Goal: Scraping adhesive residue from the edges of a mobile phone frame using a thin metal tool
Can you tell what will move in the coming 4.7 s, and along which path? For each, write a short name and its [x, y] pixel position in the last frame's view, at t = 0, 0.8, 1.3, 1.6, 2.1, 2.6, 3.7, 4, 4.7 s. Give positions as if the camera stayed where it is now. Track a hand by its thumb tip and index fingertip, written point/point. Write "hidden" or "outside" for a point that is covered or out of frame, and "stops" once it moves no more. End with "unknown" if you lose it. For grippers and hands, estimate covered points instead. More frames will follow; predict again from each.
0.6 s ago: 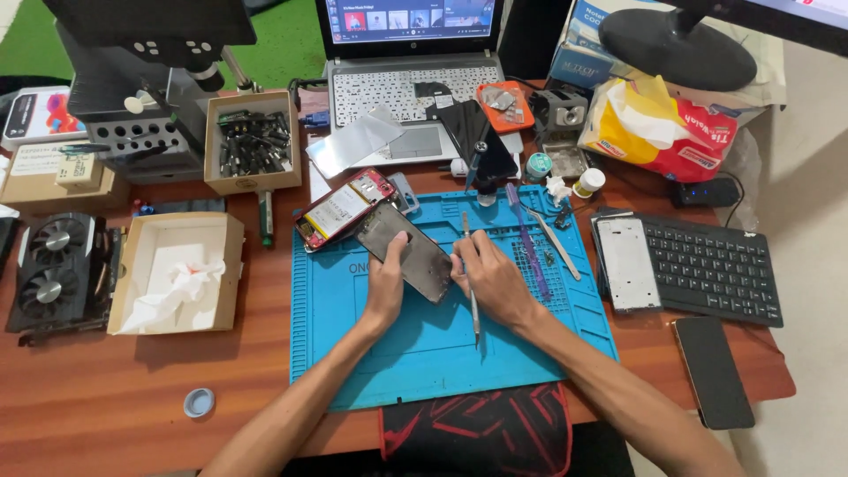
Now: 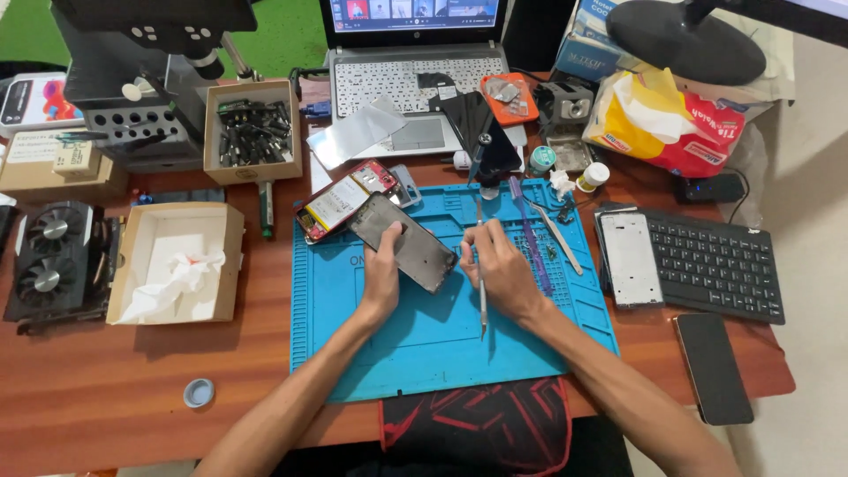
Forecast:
gray metal phone frame: [404, 242] [405, 245] [405, 243] [402, 242] [407, 243] [408, 243] [417, 256] [424, 264] [421, 272]
thin metal scraping tool: [481, 272] [495, 267] [502, 277] [490, 278] [479, 279] [477, 278] [500, 280] stops
left hand: [405, 224]/[387, 211] [404, 217]/[413, 211] [400, 216]/[413, 210] [401, 224]/[399, 213] [407, 227]/[393, 207] [408, 226]/[396, 206] [420, 231]/[443, 213] [436, 240]/[453, 223] [431, 248]/[452, 238]
right hand: [464, 244]/[468, 246] [472, 230]/[463, 229] [469, 236]/[464, 235] [454, 256]/[454, 254] [452, 253]/[457, 252] [455, 253]/[461, 256] [471, 234]/[463, 233] stops

